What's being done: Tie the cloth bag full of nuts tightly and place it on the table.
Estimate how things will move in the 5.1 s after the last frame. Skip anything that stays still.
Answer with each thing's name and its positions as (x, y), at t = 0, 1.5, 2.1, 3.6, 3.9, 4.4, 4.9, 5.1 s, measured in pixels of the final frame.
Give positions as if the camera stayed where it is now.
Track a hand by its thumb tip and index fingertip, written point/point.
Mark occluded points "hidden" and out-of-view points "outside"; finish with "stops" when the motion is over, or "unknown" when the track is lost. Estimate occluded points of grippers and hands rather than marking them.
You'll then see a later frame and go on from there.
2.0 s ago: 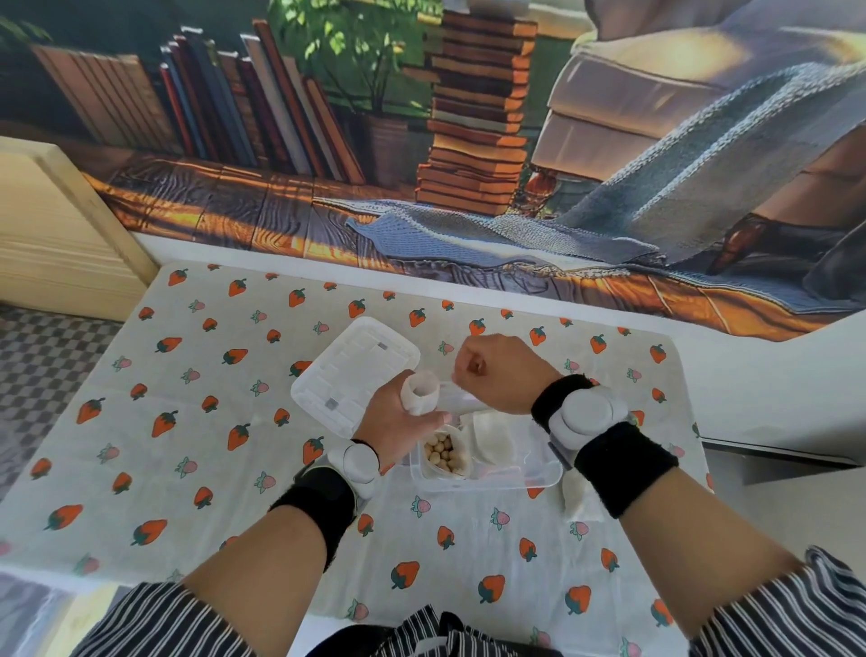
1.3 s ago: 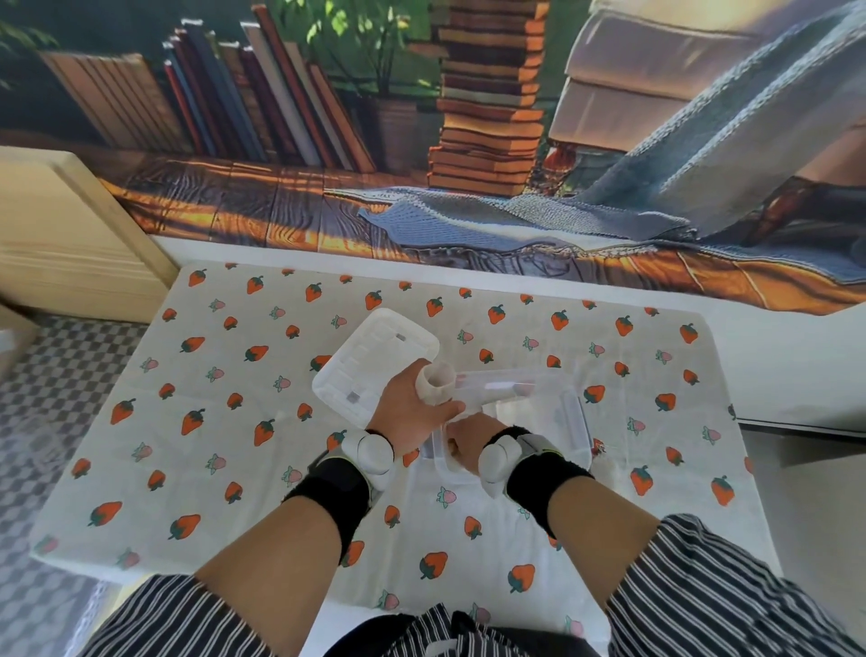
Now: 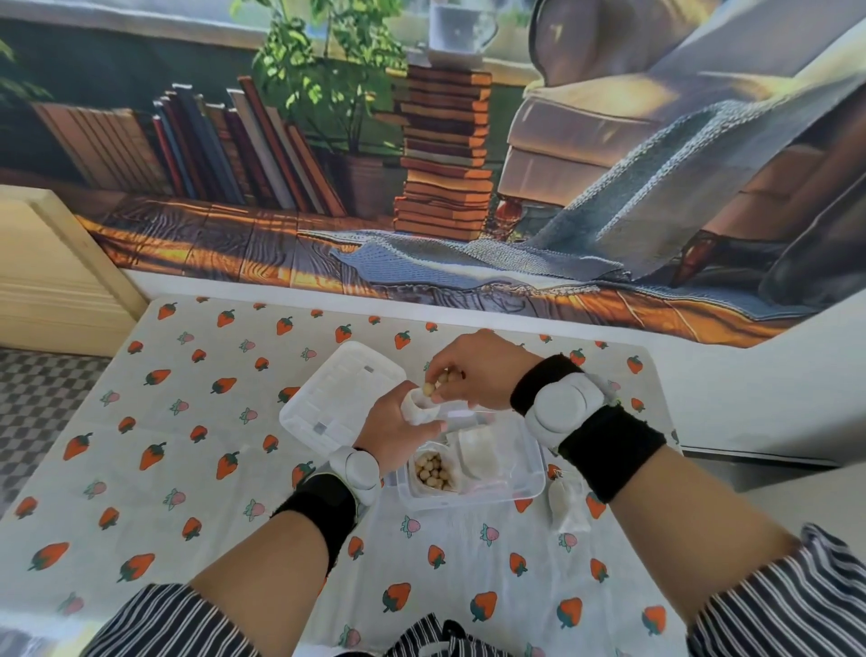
white cloth drawstring bag: (418, 406) (422, 402) (422, 398) (402, 405) (400, 403) (419, 399) (425, 393) (428, 391)
handful of small round nuts: hidden hidden hidden hidden (448, 424) (435, 365) stops
left hand: (443, 423)/(429, 410) (449, 417)/(441, 396) (451, 412)/(443, 379) (427, 418)/(410, 401) (423, 421)/(407, 407) (444, 416)/(434, 396) (452, 410)/(447, 380) (453, 408)/(447, 386)
right hand: (433, 389)/(432, 387) (427, 390)/(423, 383) (423, 394)/(416, 378) (427, 465)/(435, 472) (444, 436)/(439, 439) (430, 379)/(425, 380) (428, 378)/(422, 374) (435, 367)/(422, 374)

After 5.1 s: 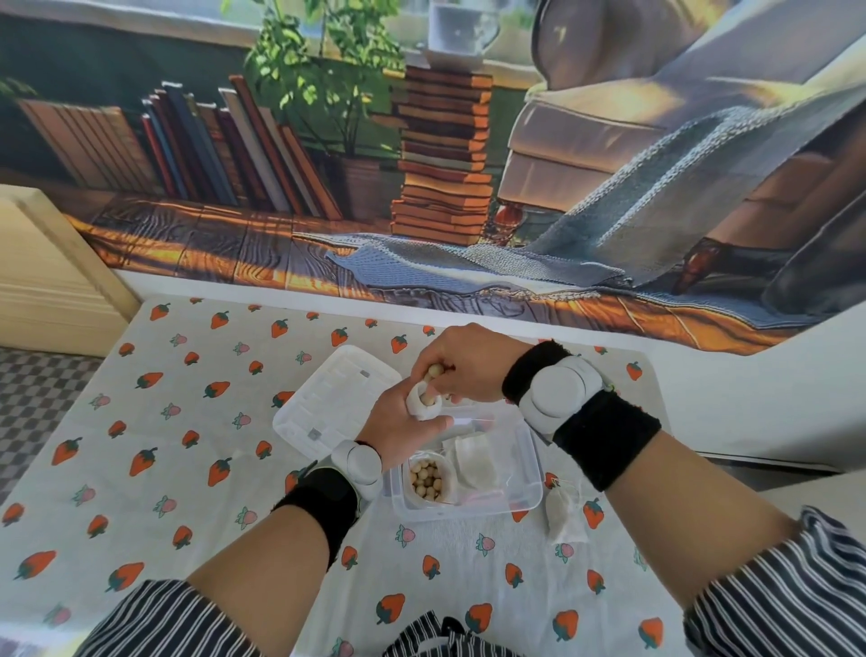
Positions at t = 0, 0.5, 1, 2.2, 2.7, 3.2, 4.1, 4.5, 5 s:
white cloth drawstring bag: (424, 401) (423, 401) (422, 399) (423, 394) (420, 398) (409, 408) (410, 405) (412, 398) (399, 403)
left hand: (450, 419)/(444, 396) (449, 419)/(444, 398) (451, 416)/(445, 383) (452, 412)/(446, 385) (450, 418)/(441, 400) (435, 427)/(434, 412) (438, 414)/(430, 395) (435, 416)/(424, 400) (430, 419)/(404, 411)
right hand: (431, 380)/(418, 386) (431, 379)/(413, 392) (422, 374)/(418, 373) (429, 382)/(419, 375) (423, 377)/(439, 385) (417, 407)/(411, 405) (410, 383)/(424, 383) (426, 362)/(420, 344) (440, 379)/(437, 393)

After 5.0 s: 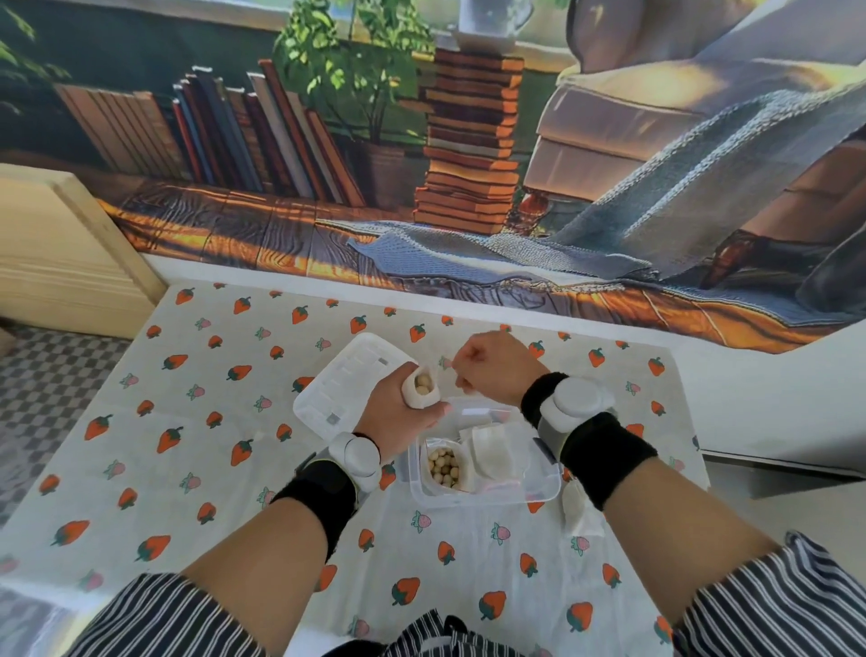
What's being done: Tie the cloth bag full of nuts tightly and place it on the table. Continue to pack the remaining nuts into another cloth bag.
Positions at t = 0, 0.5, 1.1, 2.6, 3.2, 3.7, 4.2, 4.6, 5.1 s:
white cloth drawstring bag: (421, 389) (415, 394) (416, 398) (460, 393) (503, 399) (541, 432) (645, 452) (644, 509) (644, 509)
left hand: (451, 406)/(425, 398) (441, 413)/(422, 400) (442, 417)/(425, 405) (473, 422)/(480, 387) (495, 365)/(506, 374) (514, 380)/(534, 389) (599, 410)/(614, 413) (632, 431)/(643, 425) (586, 419)/(596, 416)
right hand: (462, 366)/(459, 380) (440, 452)/(445, 460) (445, 464)/(456, 471) (467, 337)/(480, 359) (510, 334)/(523, 352) (563, 356)/(562, 371) (595, 439)/(611, 437) (623, 498)/(635, 498) (606, 460)/(622, 462)

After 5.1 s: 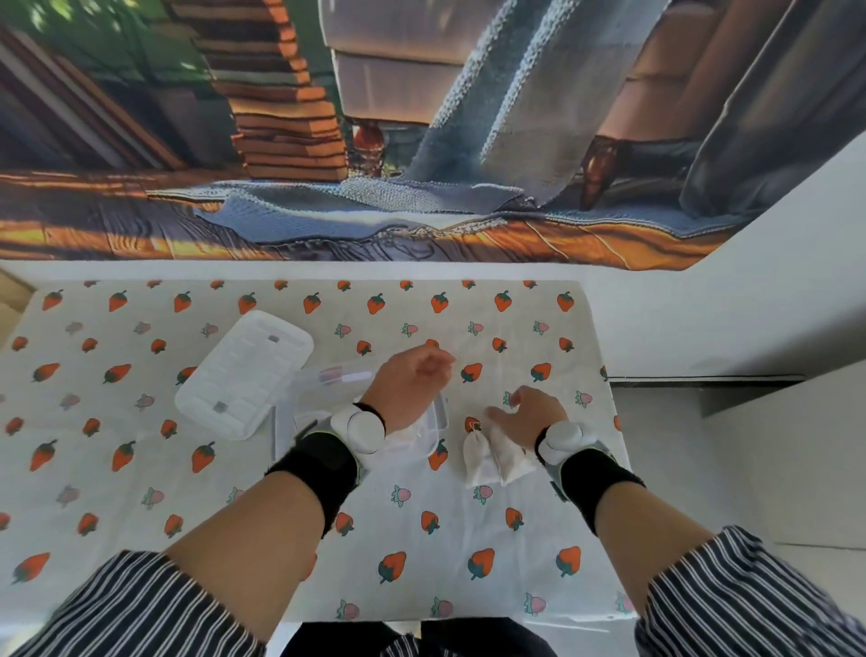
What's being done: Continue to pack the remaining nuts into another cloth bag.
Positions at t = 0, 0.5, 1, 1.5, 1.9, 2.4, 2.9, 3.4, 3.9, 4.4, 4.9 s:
white cloth drawstring bag: (509, 452) (502, 454) (495, 455) stops
white cloth drawstring bag: hidden (368, 415) (364, 416) (348, 387) (321, 332) (319, 339) (301, 338) (305, 364) (293, 369) (281, 366) (261, 371)
left hand: (447, 368)/(457, 364) (303, 375)/(314, 374) (306, 390)/(314, 389) (340, 373)/(345, 364) (302, 323)/(319, 345) (311, 338)/(301, 319) (291, 309)/(271, 330) (293, 359)/(292, 367) (276, 356)/(274, 363) (307, 374)/(288, 374) (299, 393)/(291, 370)
right hand: (487, 407)/(511, 406) (379, 402)/(387, 404) (384, 415)/(385, 433) (338, 355)/(351, 347) (337, 331)/(327, 310) (324, 291)/(330, 308) (321, 326)/(318, 336) (320, 348)/(326, 344) (307, 384)/(318, 376) (287, 383)/(301, 383) (280, 381)/(279, 371)

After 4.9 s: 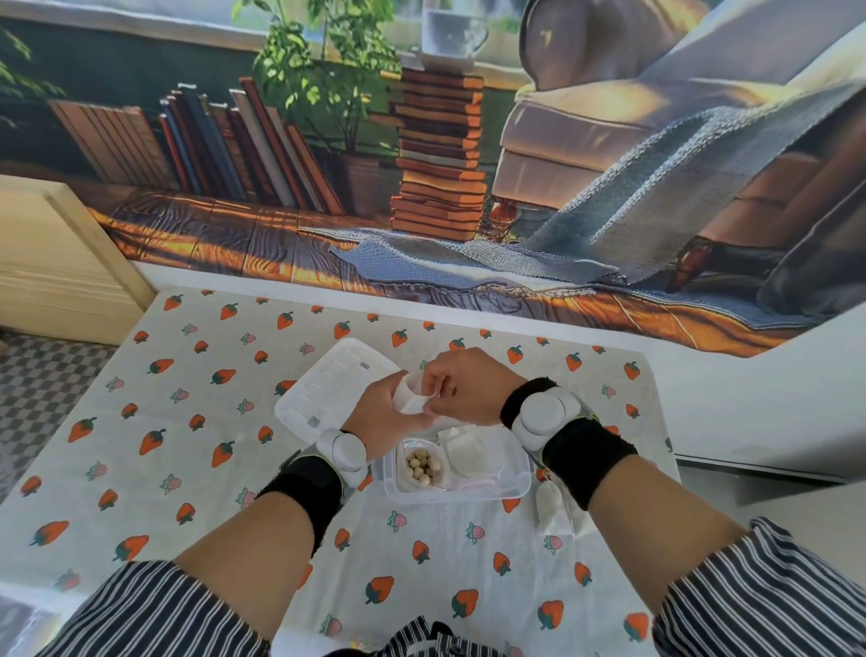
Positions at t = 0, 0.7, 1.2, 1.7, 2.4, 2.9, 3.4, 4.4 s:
white cloth drawstring bag: (411, 396) (393, 418) (385, 423) (382, 423) (383, 426) (392, 417) (400, 417) (421, 405)
handful of small round nuts: hidden hidden hidden hidden (419, 457) (428, 412) (412, 407) (434, 392)
left hand: (431, 419)/(427, 398) (411, 437)/(408, 418) (407, 442)/(399, 416) (405, 441)/(397, 416) (405, 443)/(396, 419) (408, 437)/(402, 422) (423, 431)/(425, 403) (441, 417)/(441, 399)
right hand: (429, 407)/(428, 398) (416, 391)/(431, 393) (421, 463)/(426, 474) (414, 458)/(412, 469) (424, 461)/(428, 469) (425, 417)/(412, 406) (405, 410)/(395, 403) (416, 392)/(417, 392)

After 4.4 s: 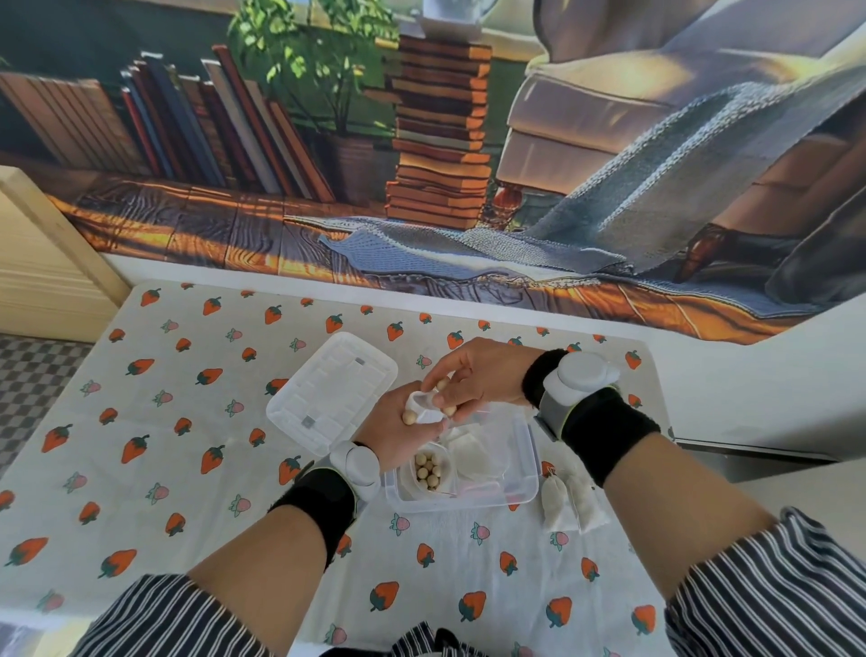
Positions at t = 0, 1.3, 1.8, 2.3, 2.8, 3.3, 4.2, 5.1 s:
white cloth drawstring bag: (425, 408) (423, 404) (424, 401) (424, 402) (425, 398) (421, 401) (400, 398) (410, 398)
handful of small round nuts: (442, 398) (437, 375) (442, 373) hidden hidden hidden hidden hidden
left hand: (446, 420)/(446, 401) (446, 417)/(443, 395) (445, 415)/(443, 396) (446, 414)/(443, 399) (443, 421)/(440, 401) (449, 418)/(442, 400) (421, 410)/(412, 399) (431, 414)/(422, 405)
right hand: (424, 401)/(423, 397) (419, 382)/(422, 380) (416, 393)/(424, 384) (426, 395)/(422, 388) (411, 419)/(405, 408) (425, 382)/(425, 376) (429, 472)/(424, 469) (427, 486)/(421, 479)

